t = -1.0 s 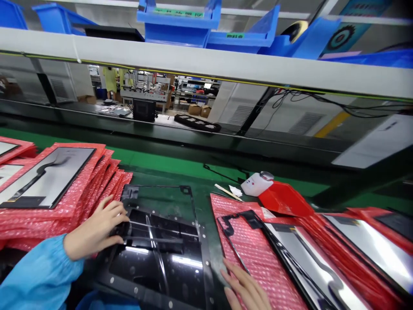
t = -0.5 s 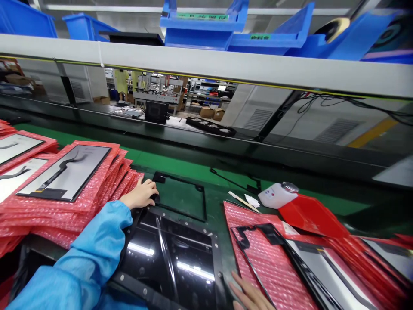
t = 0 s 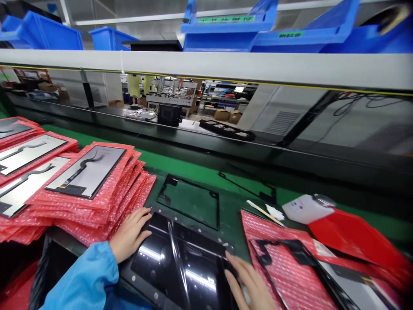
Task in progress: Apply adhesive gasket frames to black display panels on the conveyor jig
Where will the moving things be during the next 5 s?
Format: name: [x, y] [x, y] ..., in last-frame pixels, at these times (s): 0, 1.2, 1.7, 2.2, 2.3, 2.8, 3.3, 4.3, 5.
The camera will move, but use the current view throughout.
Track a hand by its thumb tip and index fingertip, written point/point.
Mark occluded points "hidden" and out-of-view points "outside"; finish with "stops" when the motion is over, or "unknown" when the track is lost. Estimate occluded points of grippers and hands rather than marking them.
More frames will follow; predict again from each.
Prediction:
black display panel with silver back: [181, 265] [179, 264] [202, 270] [191, 266] [190, 263] [186, 263] [183, 231] [182, 223] [182, 216]
left hand: [147, 230]/[152, 215] [155, 210]/[155, 215] [124, 252]/[142, 241] [156, 199]/[157, 209] [157, 198]/[156, 204] [160, 197]/[157, 201] [160, 185]/[157, 189] [160, 181]/[155, 186] [162, 176]/[157, 181]
right hand: [230, 277]/[227, 253] [242, 253]/[233, 252] unknown

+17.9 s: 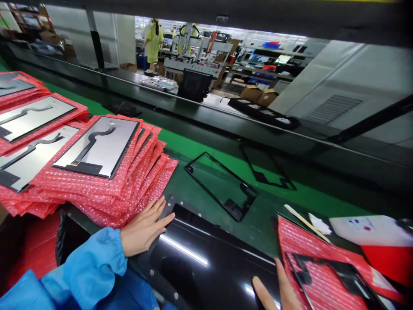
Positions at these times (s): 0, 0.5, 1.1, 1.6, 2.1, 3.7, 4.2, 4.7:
black display panel with silver back: [213, 267] [215, 263] [203, 266] [200, 264] [206, 262] [194, 263] [207, 256] [213, 249]
left hand: [163, 228]/[176, 214] [165, 239]/[178, 218] [155, 264]/[176, 218] [178, 225]/[182, 203] [180, 229]/[180, 203] unknown

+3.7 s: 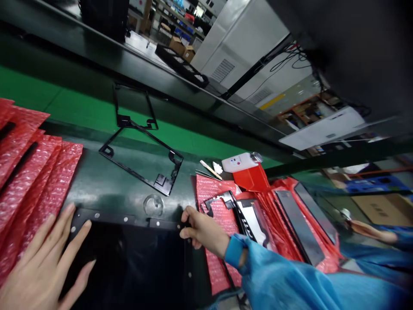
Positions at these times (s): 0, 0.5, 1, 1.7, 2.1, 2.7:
black display panel with silver back: [126, 267] [134, 264] [141, 249] [121, 279] [119, 278] [117, 284]
right hand: [182, 233]/[184, 221] [178, 234]/[185, 220] [179, 227]/[184, 223] outside/[192, 259] outside/[192, 260] outside/[192, 251]

